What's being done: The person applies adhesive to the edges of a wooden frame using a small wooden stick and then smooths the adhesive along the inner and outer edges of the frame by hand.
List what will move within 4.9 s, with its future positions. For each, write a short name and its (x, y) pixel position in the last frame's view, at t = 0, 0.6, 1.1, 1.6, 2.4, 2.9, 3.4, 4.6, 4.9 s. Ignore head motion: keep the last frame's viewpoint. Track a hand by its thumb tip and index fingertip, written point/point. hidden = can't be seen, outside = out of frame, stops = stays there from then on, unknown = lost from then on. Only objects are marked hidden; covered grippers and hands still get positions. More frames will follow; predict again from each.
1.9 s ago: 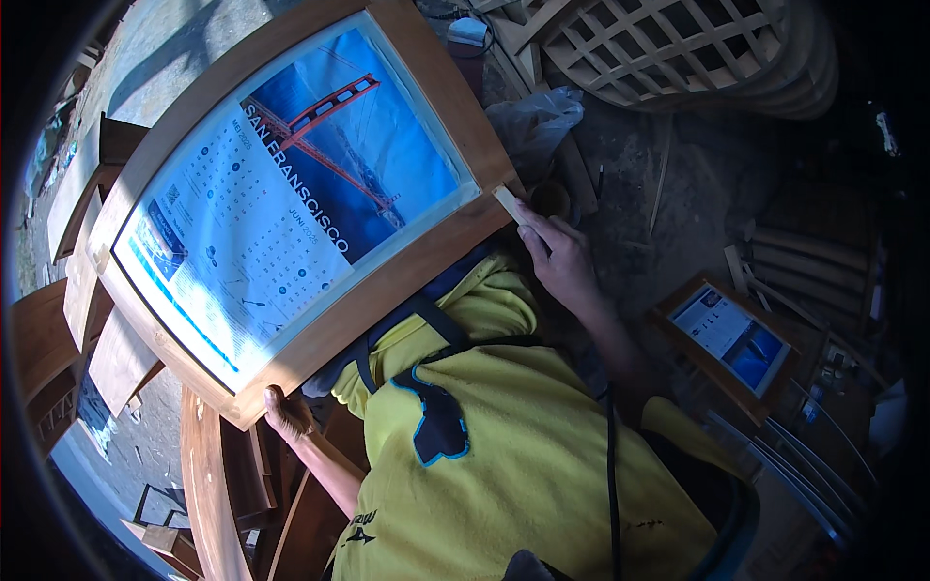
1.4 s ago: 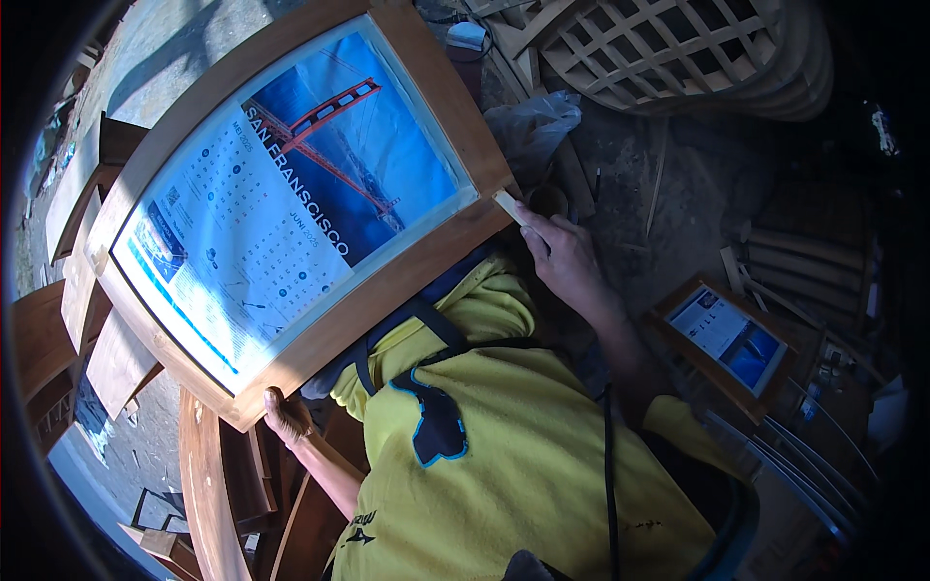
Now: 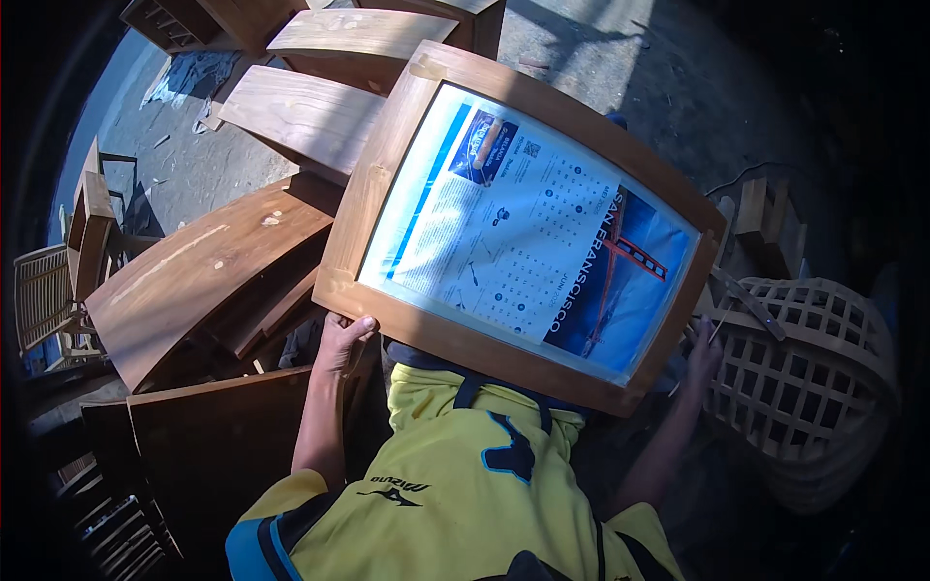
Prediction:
wooden frame with paper-covered panel: (530, 235) (544, 238) (540, 244) (556, 222) (495, 311) (481, 369) (517, 283) (508, 272) (498, 253)
small flat wooden stick: (706, 346) (706, 319) (703, 317) (718, 326) (728, 399) (728, 453) (703, 368) (722, 294) (657, 430)
left hand: (369, 320)/(363, 294) (342, 175)/(334, 156) (369, 102)/(362, 103) (339, 99)/(347, 95) (221, 244)/(258, 246) (265, 320)/(284, 228) (354, 274)/(342, 210) (339, 251)/(334, 217) (323, 216)/(317, 195)
right hand: (702, 318)/(700, 316) (708, 292)/(700, 291) (692, 304)/(678, 308) (718, 309)/(703, 308) (748, 392)/(750, 368) (711, 443)/(711, 388) (672, 376)/(688, 340) (720, 293)/(717, 277) (654, 440)/(663, 430)

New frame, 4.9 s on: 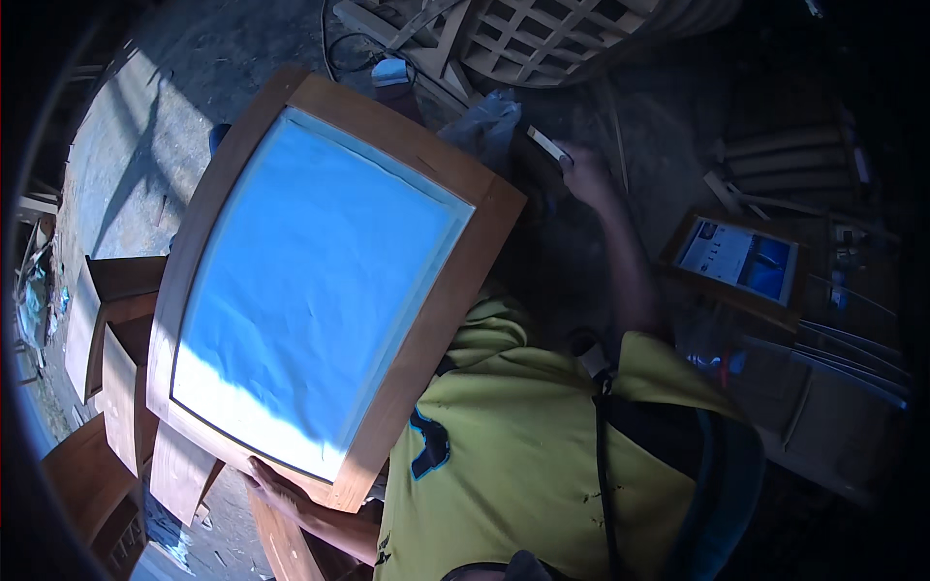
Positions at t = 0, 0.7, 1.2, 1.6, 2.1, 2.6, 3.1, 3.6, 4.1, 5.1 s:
wooden frame with paper-covered panel: (312, 290) (303, 290) (301, 292) (285, 308) (258, 350) (259, 354) (263, 353) (265, 351) (282, 368) (289, 370)
small flat wooden stick: (552, 148) (566, 182) (574, 203) (315, 169) (142, 365) (147, 365) (157, 358) (153, 366) (197, 389) (350, 474)
left hand: (248, 465)/(237, 460) (242, 468)/(229, 451) (240, 470)/(230, 454) (247, 453)/(232, 436) (239, 444)/(226, 422) (242, 445)/(229, 424) (244, 444)/(231, 423) (245, 442)/(231, 423) (232, 454)/(225, 421) (257, 468)/(241, 431)
right hand: (563, 155)/(555, 140) (528, 203)/(529, 200) (572, 197)/(564, 191) (345, 164)/(313, 155) (154, 346)/(139, 360) (153, 349)/(143, 355) (161, 341)/(151, 344) (158, 345)/(151, 348) (204, 370)/(184, 389) (371, 447)/(342, 477)

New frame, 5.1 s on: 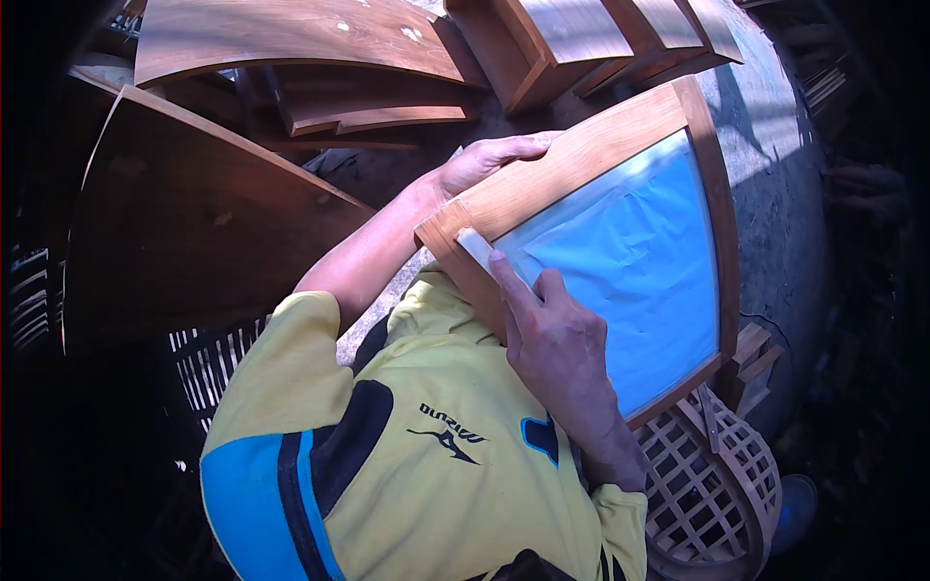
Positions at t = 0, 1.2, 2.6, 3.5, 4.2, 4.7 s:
wooden frame with paper-covered panel: (610, 261) (619, 271) (601, 265) (739, 419) (636, 323) (627, 301)
small flat wooden stick: (487, 257) (497, 276) (688, 411) hidden (560, 474) (597, 448)
left hand: (546, 139)/(578, 145) (538, 142)/(572, 148) (502, 96)/(500, 81) outside/(632, 576) (734, 250)/(743, 244) (729, 257)/(723, 225)
right hand: (514, 307)/(495, 252) (526, 329)/(511, 270) (670, 424)/(690, 416) (532, 418)/(535, 421) (554, 484)/(561, 474) (576, 463)/(596, 455)

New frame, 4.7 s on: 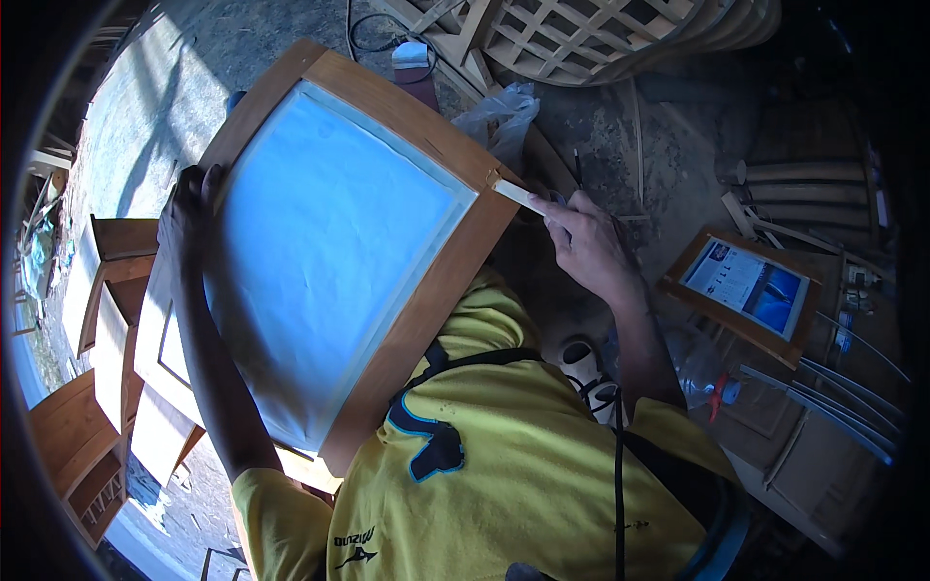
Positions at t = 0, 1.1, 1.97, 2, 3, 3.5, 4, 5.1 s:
wooden frame with paper-covered panel: (320, 259) (317, 259) (313, 256) (312, 258) (281, 258) (284, 257) (290, 254) (282, 277)
small flat wooden stick: (523, 198) (532, 192) (527, 181) (530, 183) (333, 61) (350, 73) (355, 60) (329, 64)
left hand: (214, 168)/(202, 178) (216, 166)/(205, 177) (215, 169)/(202, 182) (215, 170)/(203, 183) (239, 175)/(212, 179) stops
right hand: (551, 222)/(534, 196) (560, 214)/(539, 185) (556, 191)/(537, 167) (556, 191)/(536, 168) (353, 60)/(343, 54) (367, 72)/(355, 67) (378, 64)/(368, 59) (358, 62)/(350, 60)

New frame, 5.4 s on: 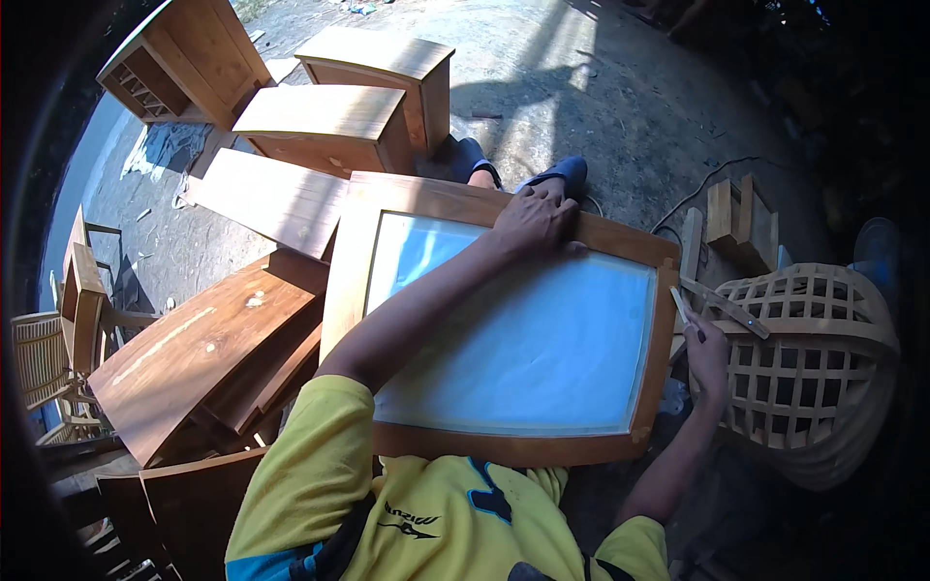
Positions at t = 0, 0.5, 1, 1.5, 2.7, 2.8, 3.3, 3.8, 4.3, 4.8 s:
wooden frame with paper-covered panel: (516, 327) (513, 314) (502, 333) (504, 325) (560, 312) (539, 301) (555, 302) (669, 286) (663, 214) (670, 256)
small flat wooden stick: (683, 309) (701, 374) (687, 351) (685, 329) hidden hidden hidden hidden hidden (841, 371)
left hand: (582, 247)/(564, 213) (527, 555)/(562, 523) (392, 313)/(383, 295) (352, 291)/(350, 283) (311, 308)/(266, 269) (290, 311)/(271, 279) (302, 347)/(323, 299) (533, 441)/(495, 352) (630, 85)/(570, 83) (468, 109)/(481, 124)
right hand: (690, 324)/(691, 309) (688, 363)/(682, 361) (680, 349)/(668, 351) (673, 336)/(661, 343) (734, 342)/(723, 338) (732, 337)/(725, 328) (758, 345)/(750, 327) (753, 337)/(752, 317) (764, 297)/(751, 284) (832, 360)/(817, 358)

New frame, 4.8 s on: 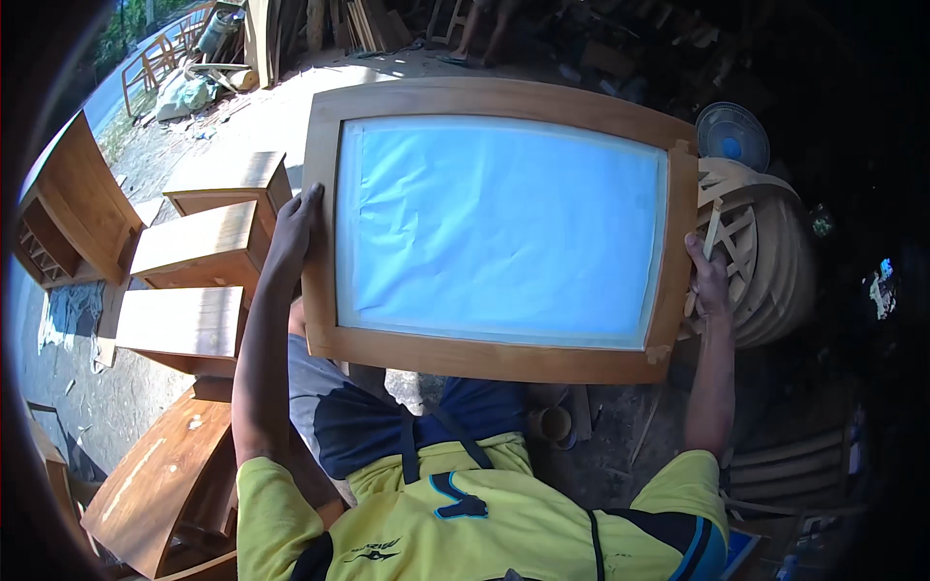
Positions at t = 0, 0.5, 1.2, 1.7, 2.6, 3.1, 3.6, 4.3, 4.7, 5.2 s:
wooden frame with paper-covered panel: (501, 229) (512, 284) (408, 238) (440, 260) (433, 298) (407, 276) (404, 301) (435, 302) (436, 304) (448, 308)
small flat wooden stick: (711, 235) (672, 155) (469, 69) (559, 106) (501, 314) (508, 296) (495, 310) (499, 171) (486, 189) (493, 184)
left hand: (319, 184)/(331, 194) (396, 280)/(414, 287) (405, 276)/(419, 292) (396, 280)/(408, 296) (405, 281)/(404, 293) (306, 321)/(353, 307) (268, 148)/(306, 126) (385, 123)/(418, 154) (388, 125)/(420, 159) (406, 129)/(433, 162)
right hand: (694, 232)/(684, 241) (644, 174)/(627, 212) (443, 71)/(439, 86) (492, 93)/(483, 131) (440, 261)/(448, 274) (459, 252)/(456, 267) (440, 260)/(440, 278) (505, 195)/(503, 156) (514, 214)/(493, 173) (527, 220)/(507, 180)

